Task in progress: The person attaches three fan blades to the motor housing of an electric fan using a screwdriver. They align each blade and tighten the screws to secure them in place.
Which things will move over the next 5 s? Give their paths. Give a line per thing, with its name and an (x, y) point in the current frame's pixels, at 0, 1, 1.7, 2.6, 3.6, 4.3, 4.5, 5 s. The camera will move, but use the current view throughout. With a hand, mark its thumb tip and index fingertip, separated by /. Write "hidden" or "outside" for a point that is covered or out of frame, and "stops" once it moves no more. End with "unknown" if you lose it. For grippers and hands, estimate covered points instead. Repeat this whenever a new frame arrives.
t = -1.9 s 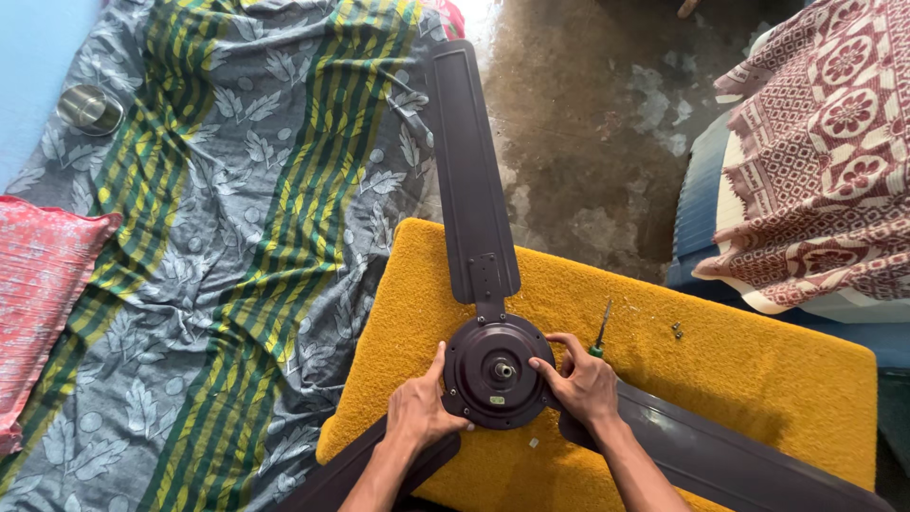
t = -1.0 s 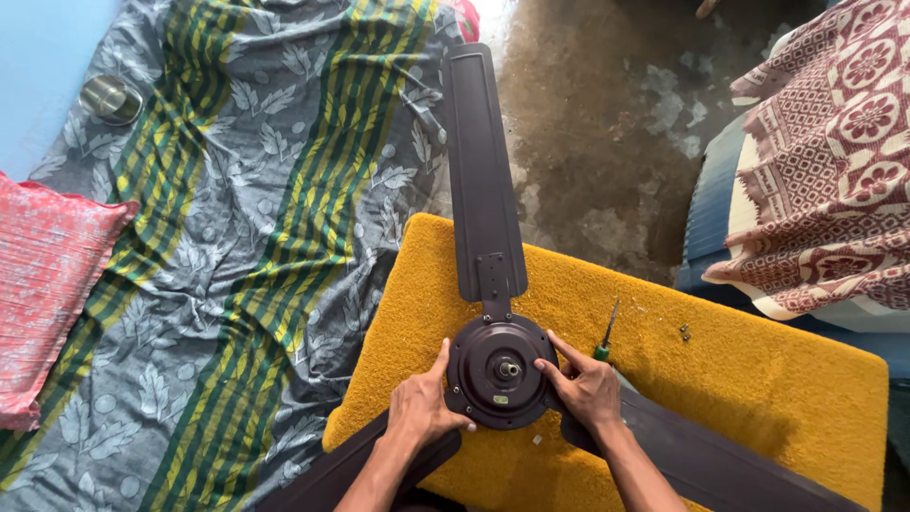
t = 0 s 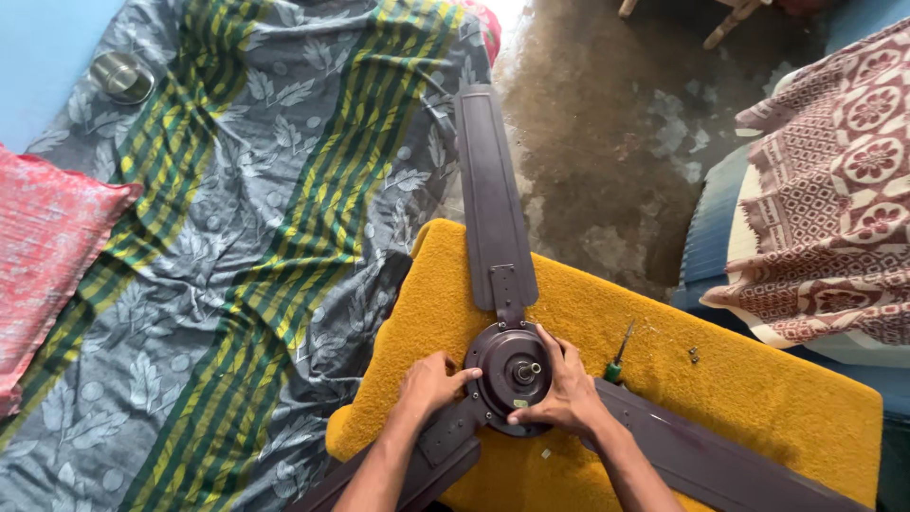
dark brown three-blade ceiling fan: (516, 374) (513, 385) (515, 374) (522, 356) (522, 375) (515, 381) stops
left hand: (474, 374)/(446, 365) (477, 381)/(465, 367) (472, 353)/(464, 338) (462, 391)/(492, 378) (469, 354)/(507, 348) (444, 455)/(479, 449) (476, 462)/(484, 455) (461, 353)/(468, 338)
right hand: (512, 423)/(538, 324) (507, 447)/(539, 339) (511, 388)/(513, 353) (540, 345)/(531, 339) (526, 365)/(535, 342) (520, 391)/(536, 328) (517, 391)/(524, 337) (508, 423)/(520, 336)

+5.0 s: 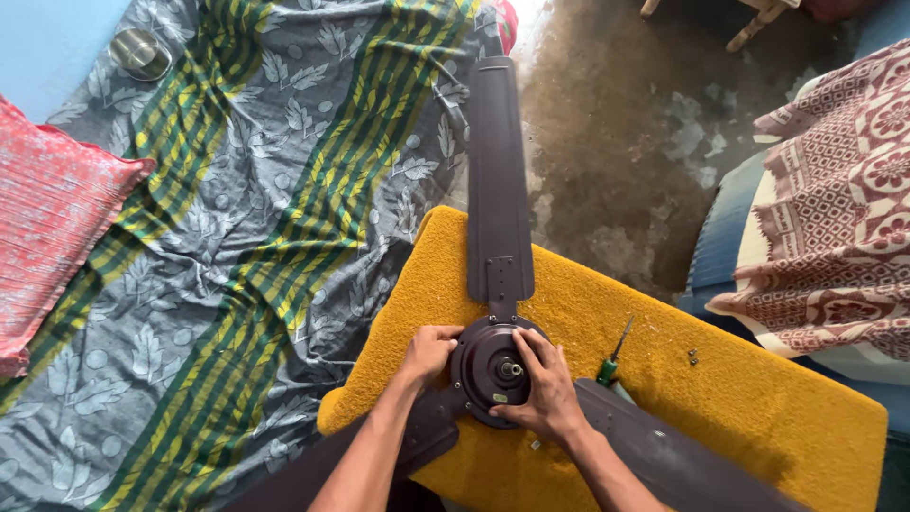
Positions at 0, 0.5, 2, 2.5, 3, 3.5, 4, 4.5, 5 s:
dark brown three-blade ceiling fan: (503, 370) (501, 371) (493, 384) (496, 381) (498, 382) (503, 382) (503, 387) (507, 391) (509, 397)
left hand: (455, 343)/(464, 328) (449, 342)/(457, 329) (461, 385)/(451, 330) (466, 394)/(447, 339) (468, 398)/(455, 335) (475, 394)/(458, 333) (467, 408)/(463, 335) (477, 404)/(476, 335) (480, 404)/(473, 341)
right hand: (496, 415)/(513, 328) (497, 418)/(512, 332) (532, 418)/(552, 384) (523, 397)/(552, 363) (524, 397)/(550, 380) (527, 401)/(559, 370) (533, 393)/(564, 380) (536, 399)/(569, 380) (541, 402)/(571, 383)

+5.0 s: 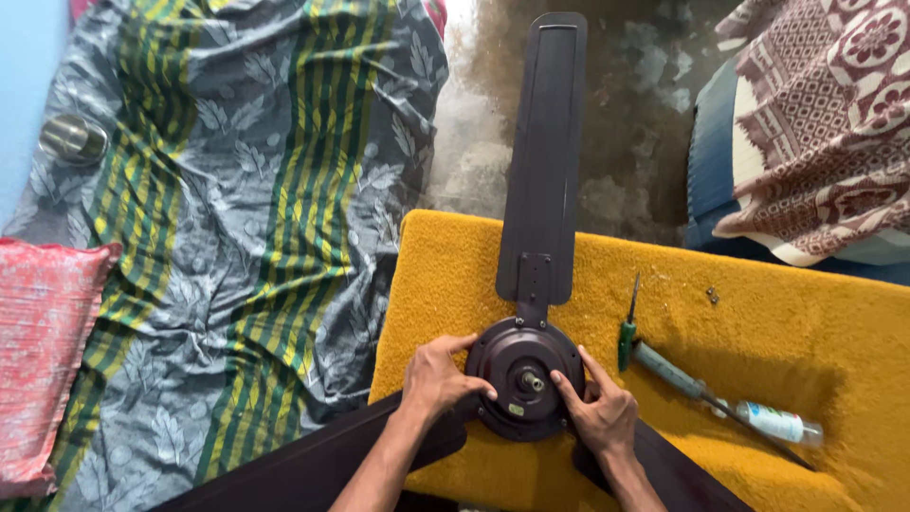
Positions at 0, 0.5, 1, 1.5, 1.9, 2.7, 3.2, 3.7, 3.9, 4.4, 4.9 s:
left hand: (494, 394)/(473, 334) (490, 389)/(472, 330) (484, 389)/(470, 330) (483, 397)/(469, 329) (481, 392)/(469, 333) (483, 391)/(449, 339) (501, 393)/(462, 381) (502, 393)/(474, 353) (493, 389)/(474, 349) stops
right hand: (556, 375)/(583, 347) (553, 374)/(582, 347) (553, 374)/(584, 343) (554, 376)/(582, 345) (552, 378)/(578, 344) (553, 376)/(577, 340) (578, 376)/(591, 340) (583, 372)/(598, 337) (578, 372)/(594, 336) (566, 369)/(583, 332) (565, 371)/(582, 334)

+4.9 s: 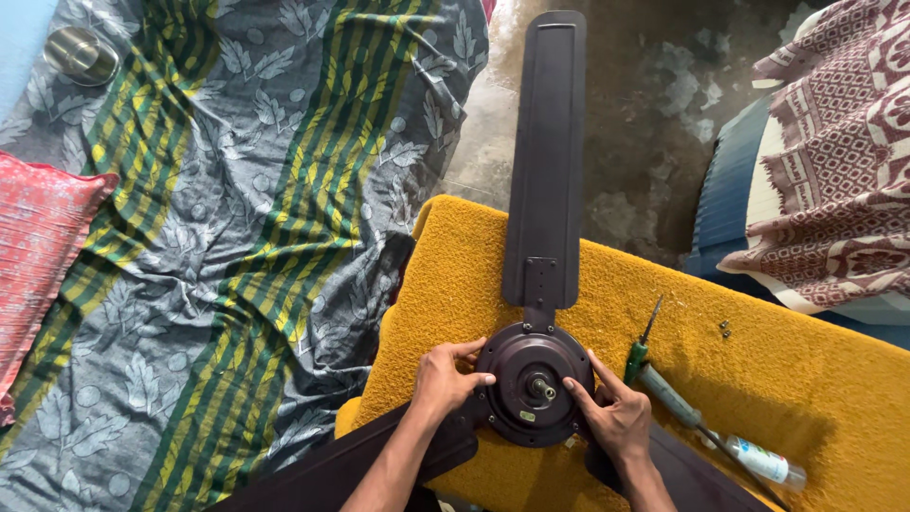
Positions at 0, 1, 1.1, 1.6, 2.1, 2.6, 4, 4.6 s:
left hand: (492, 382)/(484, 339) (493, 379)/(482, 340) (493, 379)/(476, 332) (501, 380)/(469, 356) (511, 392)/(480, 383) (509, 394)/(489, 338) (514, 400)/(483, 365) (511, 394)/(483, 366)
right hand: (571, 383)/(593, 349) (568, 383)/(592, 352) (569, 384)/(592, 354) (578, 388)/(592, 367) (589, 386)/(601, 372) (588, 384)/(604, 366) (594, 387)/(609, 369) (593, 387)/(610, 371)

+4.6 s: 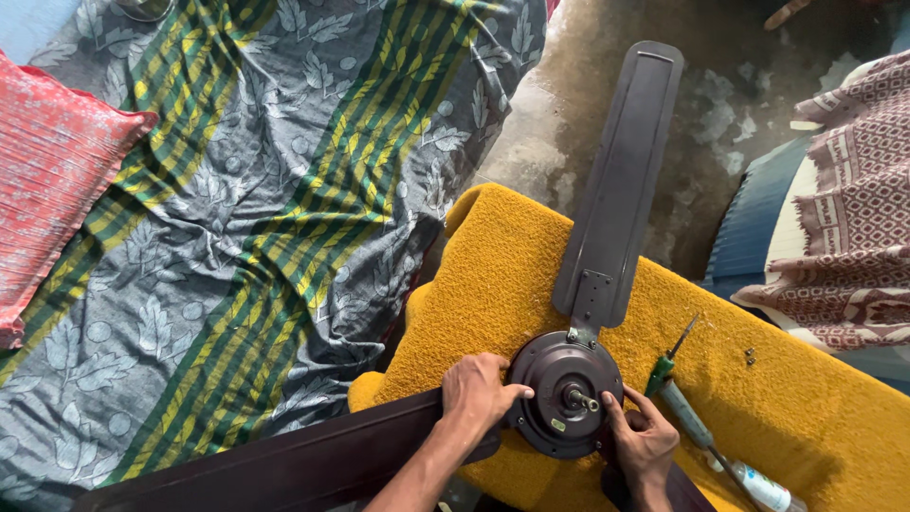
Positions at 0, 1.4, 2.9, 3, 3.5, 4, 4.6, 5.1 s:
dark brown three-blade ceiling fan: (566, 393) (557, 395) (548, 394) (546, 394) (550, 391) (549, 391) (542, 390) (542, 388)
left hand: (532, 394)/(504, 363) (520, 376)/(495, 363) (506, 378)/(486, 366) (506, 378)/(486, 365) (508, 379)/(492, 358) (507, 378)/(514, 347) (492, 380)/(494, 344) (495, 373)/(499, 346)
right hand: (609, 398)/(626, 384) (598, 397)/(620, 377) (583, 392)/(593, 373) (583, 393)/(594, 371) (583, 384)/(610, 346) (521, 439)/(565, 350) (516, 439)/(550, 350) (511, 435)/(551, 350)

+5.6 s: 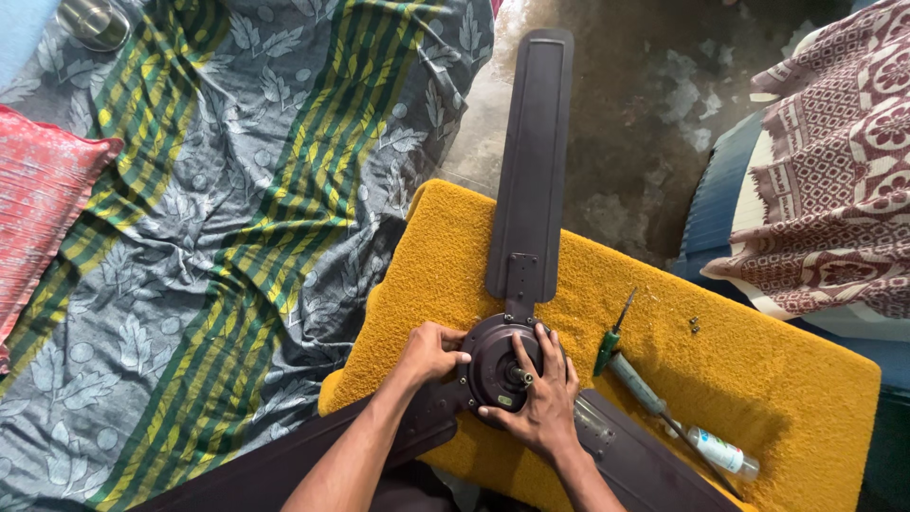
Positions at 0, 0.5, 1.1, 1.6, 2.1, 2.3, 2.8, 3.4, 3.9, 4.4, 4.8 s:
dark brown three-blade ceiling fan: (512, 370) (510, 369) (511, 368) (510, 367) (512, 369) (513, 368) (512, 368) (498, 372) (493, 364) stops
small metal screw: (694, 324) (694, 324) (694, 324) (694, 324) (694, 324) (694, 324) (694, 324) (694, 324) (704, 317) (569, 348) (541, 347)
left hand: (467, 359)/(469, 335) (466, 357)/(470, 333) (465, 358)/(472, 330) (467, 352)/(469, 330) (465, 354)/(466, 331) (465, 354)/(469, 331) (466, 355)/(471, 330) (487, 362)/(450, 332) (483, 355)/(446, 324) stops
right hand: (480, 416)/(513, 332) (481, 413)/(512, 330) (484, 413)/(511, 329) (484, 411)/(513, 327) (481, 412)/(513, 329) (483, 411)/(514, 328) (483, 411)/(514, 332) (676, 347)/(688, 340) (688, 319)/(693, 316) (567, 350)/(563, 340) (546, 348)/(544, 336)

